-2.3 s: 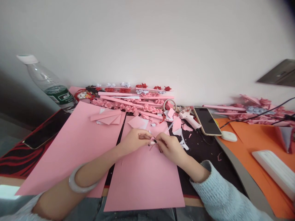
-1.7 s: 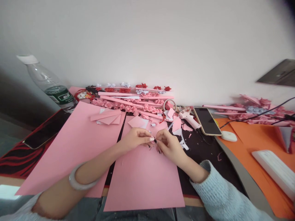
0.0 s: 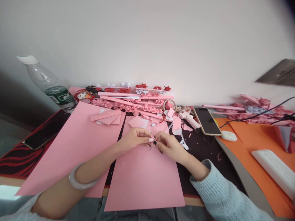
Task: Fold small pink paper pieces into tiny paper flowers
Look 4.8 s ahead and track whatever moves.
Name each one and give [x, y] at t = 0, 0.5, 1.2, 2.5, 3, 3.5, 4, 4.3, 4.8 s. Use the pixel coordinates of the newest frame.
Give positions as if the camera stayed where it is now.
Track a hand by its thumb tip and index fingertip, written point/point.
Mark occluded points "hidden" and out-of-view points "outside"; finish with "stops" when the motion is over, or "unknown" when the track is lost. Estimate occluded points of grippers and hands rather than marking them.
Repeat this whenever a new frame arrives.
right hand: [158, 143]/[157, 144] [159, 142]/[158, 145] [160, 140]/[161, 144] [159, 142]/[159, 145] [160, 141]/[160, 144] [159, 141]/[160, 145] [160, 140]/[156, 137] [158, 143]/[152, 141] [159, 140]/[155, 138]

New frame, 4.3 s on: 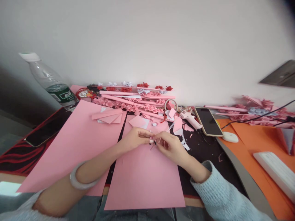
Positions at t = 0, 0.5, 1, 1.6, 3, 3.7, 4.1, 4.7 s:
left hand: [153, 142]/[155, 137] [153, 142]/[156, 136] [154, 139]/[156, 135] [154, 140]/[157, 137] [155, 138]/[158, 135] [153, 135]/[157, 135] [155, 140]/[158, 136] [155, 136]/[156, 136]

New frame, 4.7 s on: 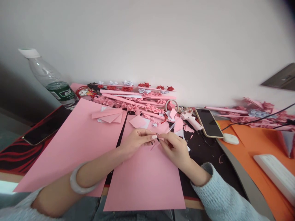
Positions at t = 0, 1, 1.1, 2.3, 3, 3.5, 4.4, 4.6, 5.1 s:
small pink paper flower: [156, 136] [157, 136] [157, 136] [152, 133] [151, 131] [151, 130] [148, 128] stops
pink hot glue gun: [191, 119] [191, 119] [191, 119] [191, 119] [189, 117] [190, 116] [197, 112] [198, 114] [183, 124]
left hand: [156, 137]/[157, 137] [158, 138]/[161, 132] [157, 138]/[161, 132] [154, 136]/[155, 129] [152, 134]/[154, 130] [151, 131]/[153, 126] [150, 128]/[150, 123] stops
right hand: [162, 140]/[158, 139] [163, 139]/[160, 138] [163, 139]/[159, 138] [167, 134]/[164, 131] [190, 123]/[197, 115] [190, 121]/[195, 116] [193, 117]/[194, 122] [192, 116]/[193, 123] [180, 130]/[180, 136]

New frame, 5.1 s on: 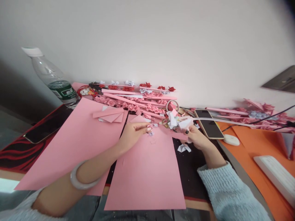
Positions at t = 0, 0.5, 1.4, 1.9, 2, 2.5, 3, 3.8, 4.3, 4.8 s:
small pink paper flower: [149, 129] [151, 129] [151, 129] [151, 129] [151, 129] [151, 130] [151, 130] [152, 133] [156, 136] [157, 137]
pink hot glue gun: [184, 124] [177, 128] [175, 127] [175, 127] [175, 127] [176, 127] [190, 113] [185, 114] [193, 118] [193, 118]
left hand: [151, 129]/[151, 124] [152, 131]/[153, 125] [152, 131]/[153, 126] [152, 131]/[153, 126] [152, 131]/[153, 126] [152, 131]/[153, 127] [152, 130]/[153, 128] [153, 134]/[154, 130] [155, 139]/[157, 135] [158, 140]/[158, 139]
right hand: [182, 130]/[181, 136] [175, 133]/[174, 138] [172, 133]/[176, 139] [172, 134]/[177, 139] [172, 134]/[177, 139] [173, 133]/[177, 138] [189, 118]/[186, 116] [183, 124]/[180, 116] [162, 139]/[158, 137] [163, 139]/[159, 139]

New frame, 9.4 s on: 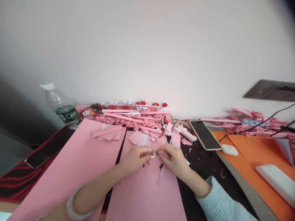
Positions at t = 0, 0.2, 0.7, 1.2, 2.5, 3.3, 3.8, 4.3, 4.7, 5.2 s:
small pink paper flower: [154, 152] [154, 152] [154, 153] [154, 153] [155, 152] [155, 152] [154, 156] [153, 156] [152, 157] [152, 159]
left hand: [153, 156]/[157, 157] [153, 156]/[156, 159] [153, 155]/[155, 159] [152, 155]/[152, 161] [153, 154]/[153, 159] [155, 154]/[157, 154] [155, 159]/[153, 162] [154, 159]/[152, 164] [155, 164]/[154, 161] [155, 164]/[149, 165]
right hand: [161, 153]/[157, 152] [161, 153]/[157, 152] [161, 153]/[157, 152] [161, 152]/[157, 152] [161, 153]/[158, 152] [160, 153]/[157, 153] [158, 157]/[155, 157] [158, 157]/[155, 158] [158, 156]/[155, 158] [156, 159]/[154, 162]

